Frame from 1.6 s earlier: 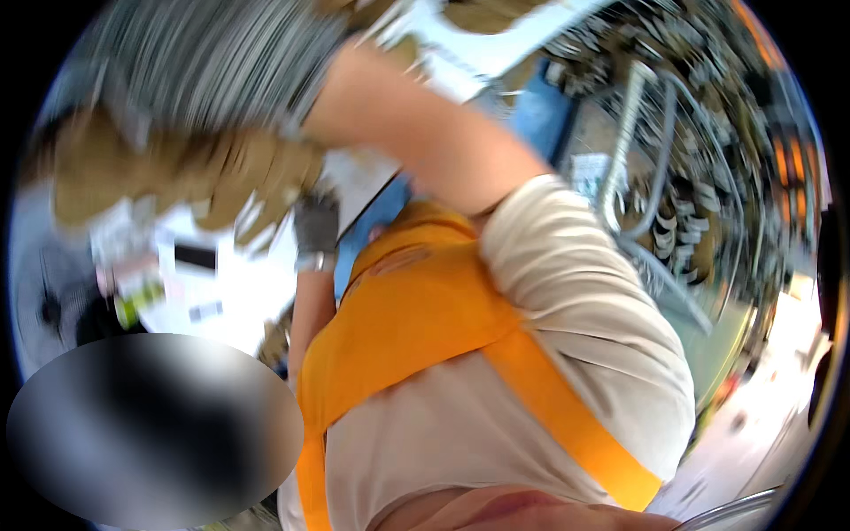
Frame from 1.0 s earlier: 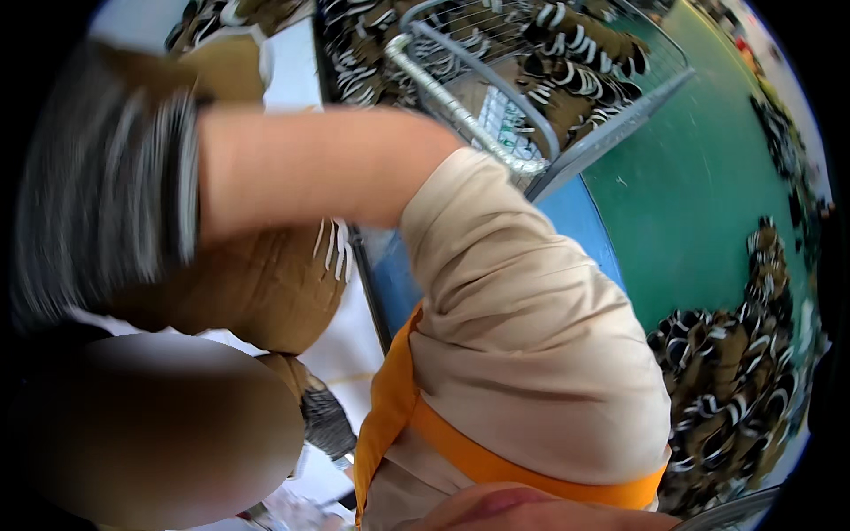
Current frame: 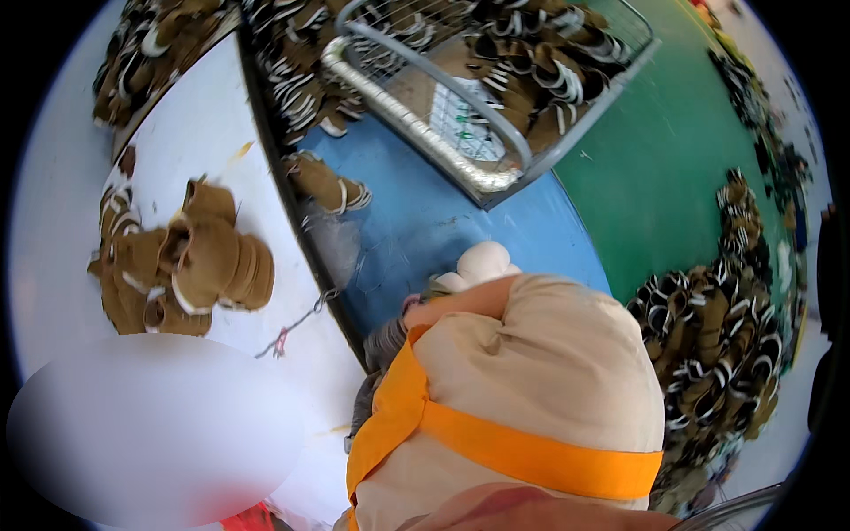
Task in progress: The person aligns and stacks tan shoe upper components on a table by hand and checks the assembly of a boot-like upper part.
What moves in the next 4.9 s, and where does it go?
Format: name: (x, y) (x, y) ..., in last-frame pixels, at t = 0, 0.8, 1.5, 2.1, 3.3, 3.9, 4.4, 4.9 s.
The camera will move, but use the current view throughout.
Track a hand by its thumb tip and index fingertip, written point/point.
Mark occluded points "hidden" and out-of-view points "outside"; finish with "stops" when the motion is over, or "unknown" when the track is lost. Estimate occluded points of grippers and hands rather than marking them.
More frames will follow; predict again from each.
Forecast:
stack of tan boot uppers, toes pointing left: hidden (130, 338) (130, 338) (130, 312) hidden outside (313, 530) (302, 503)
stack of tan boot uppers, toes pointing right: (117, 252) (117, 252) (117, 252) (127, 247) hidden (215, 493) (280, 456) (283, 439)
left hand: (377, 372)/(378, 367) (352, 429)/(344, 430) (322, 447)/(310, 457) (320, 449)/(315, 458) (267, 469)/(273, 475) outside (344, 493)/(352, 486) (345, 460)/(345, 491)
right hand: (376, 329)/(373, 316) (343, 425)/(335, 421) (160, 335)/(160, 328) (121, 308)/(119, 299) unknown

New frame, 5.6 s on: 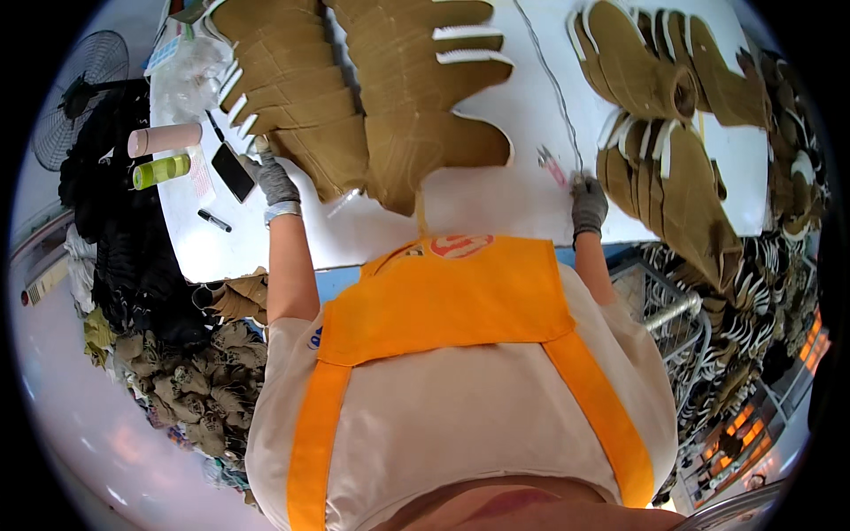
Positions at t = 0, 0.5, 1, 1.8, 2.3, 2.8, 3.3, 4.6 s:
stack of tan boot uppers, toes pointing left: (290, 93) (295, 82) (350, 61) (343, 38) (339, 44) (356, 103) (347, 114) (347, 114)
stack of tan boot uppers, toes pointing right: (418, 86) (417, 64) (466, 58) (456, 54) (454, 43) (463, 120) stops
white tie string: (345, 200) (345, 200) (345, 200) (345, 200) (345, 200) (345, 200) (365, 185) (391, 204)
long twisted metal wire: (560, 106) (573, 150) stops
left hand: (261, 140)/(243, 151) (257, 91)/(248, 115) (317, 55)/(289, 70) (339, 76)/(316, 68) (342, 83)/(316, 72) (328, 93)/(320, 78) (373, 176)/(345, 166) (399, 229)/(398, 239)
right hand: (577, 178)/(580, 180) (488, 66)/(505, 69) (525, 82)/(537, 88) outside outside (560, 272)/(567, 269) (378, 221)/(381, 221) (392, 177)/(388, 179)

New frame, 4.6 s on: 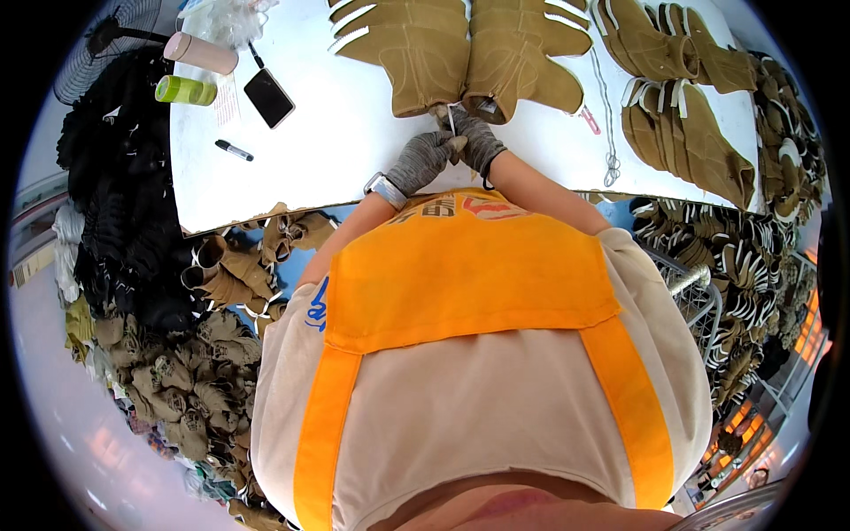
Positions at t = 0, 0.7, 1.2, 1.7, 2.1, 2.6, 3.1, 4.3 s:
pink thread snips: (590, 121) (590, 121) (590, 121) (586, 115) (591, 122) (517, 77) stops
white tie string: (452, 121) (455, 131) (455, 131) (470, 126) (503, 146) (542, 142) stops
left hand: (462, 140)/(454, 159) (442, 120)/(456, 100) (451, 118)/(456, 99) (458, 116)/(454, 110) (458, 115)/(457, 104) (504, 99)/(496, 56) unknown
right hand: (444, 108)/(438, 111) (470, 161)/(465, 161) (481, 175)/(470, 169) (594, 117)/(595, 113) (590, 118)/(586, 122) (525, 82)/(526, 90) (529, 86)/(528, 92) (527, 88)/(526, 73)

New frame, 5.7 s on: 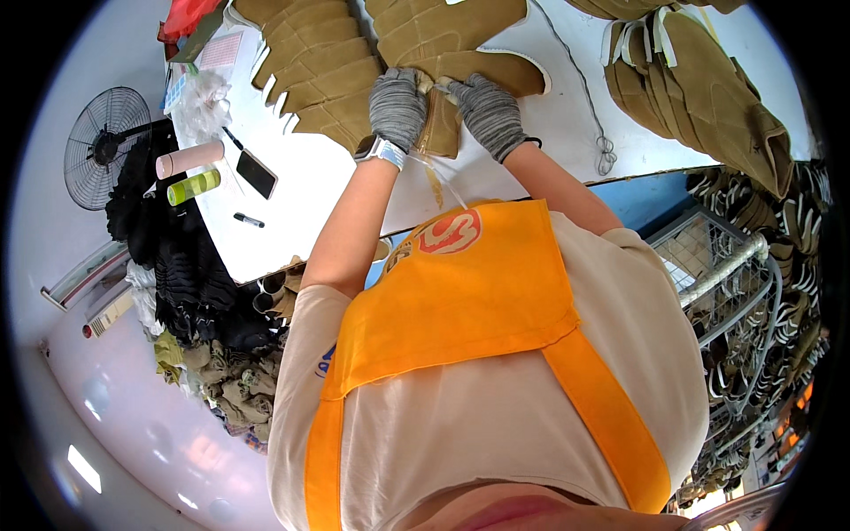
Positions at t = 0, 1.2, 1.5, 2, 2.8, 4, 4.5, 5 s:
pink thread snips: (444, 88) (568, 96) stops
white tie string: (442, 179) (417, 195) (406, 181) (387, 188) (413, 186) (424, 260) (636, 302) (586, 256)
left hand: (425, 84)/(416, 79) (420, 164)/(430, 158) (404, 160)/(411, 158) (414, 145)/(416, 150) (413, 141)/(414, 144) (376, 265)/(383, 265) (503, 258)/(528, 220) (536, 245)/(527, 246)
right hand: (461, 100)/(446, 85) (432, 194)/(434, 192) (453, 194)/(451, 190) (424, 151)/(425, 153) (447, 147)/(441, 153) (592, 207)/(574, 195) (635, 279)/(632, 271) (634, 232)/(641, 229)

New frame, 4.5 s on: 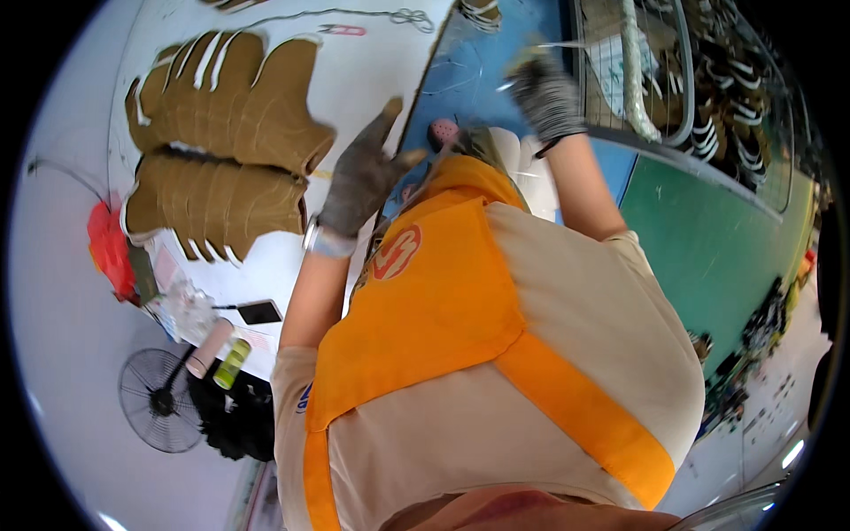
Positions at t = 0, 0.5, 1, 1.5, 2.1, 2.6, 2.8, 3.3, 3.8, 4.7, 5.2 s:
white tie string: (547, 48) (482, 103) (463, 141) (454, 108) hidden hidden hidden hidden hidden hidden hidden
left hand: (419, 161)/(400, 117) (463, 131)/(462, 141) (473, 161)/(469, 161) (456, 111)/(462, 115) (465, 168)/(469, 162) (433, 264)/(429, 263) (430, 262)/(428, 255) (422, 258)/(421, 245) (447, 239)/(450, 227) (428, 246)/(423, 249) (444, 229)/(442, 233)
right hand: (545, 48)/(535, 47) (525, 38)/(528, 31) (417, 93)/(416, 86) (448, 82)/(453, 86) (442, 58)/(442, 57) (442, 52)/(441, 43) (447, 50)/(451, 38) (456, 157)/(464, 150) (463, 207)/(463, 199) (480, 113)/(479, 109) (493, 124)/(495, 122)

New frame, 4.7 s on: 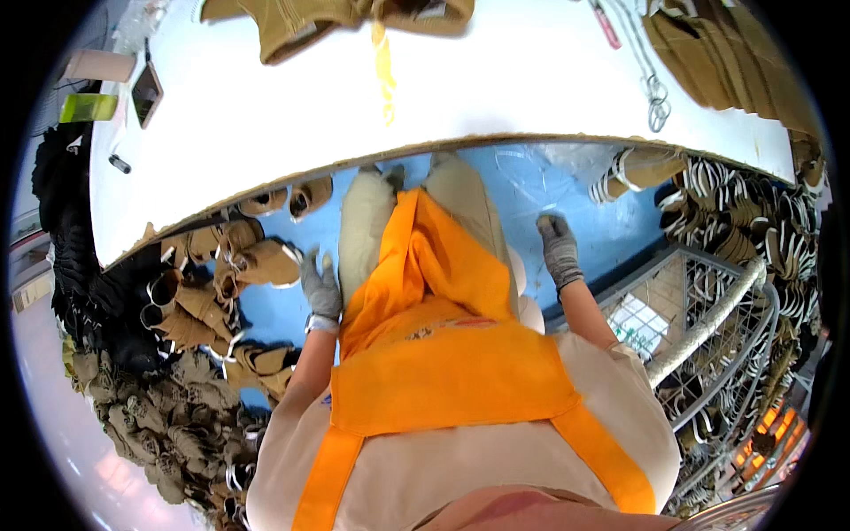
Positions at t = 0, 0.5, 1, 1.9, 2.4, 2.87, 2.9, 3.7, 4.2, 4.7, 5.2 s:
stack of tan boot uppers, toes pointing left: (292, 20) (292, 20) (292, 20) (292, 20) (292, 20) (292, 20) (292, 20) (292, 20) outside outside outside
stack of tan boot uppers, toes pointing right: (425, 13) (425, 13) (425, 13) (425, 13) (425, 13) (425, 13) (425, 13) (425, 13) outside outside outside
left hand: (333, 262)/(325, 257) (359, 264)/(353, 264) (345, 252)/(341, 246) (145, 257)/(219, 147) (155, 255)/(219, 72) (157, 225)/(218, 5) (158, 220)/(220, 0) (178, 47)/outside (327, 55)/outside (309, 44)/(248, 6) outside
right hand: (529, 233)/(530, 230) (516, 252)/(517, 253) (515, 192)/(518, 185) (445, 96)/(444, 84) (450, 100)/(448, 88) (442, 98)/(442, 87) (442, 99)/(442, 88) (396, 28)/outside (418, 3)/outside (324, 22)/outside (316, 14)/(289, 6)

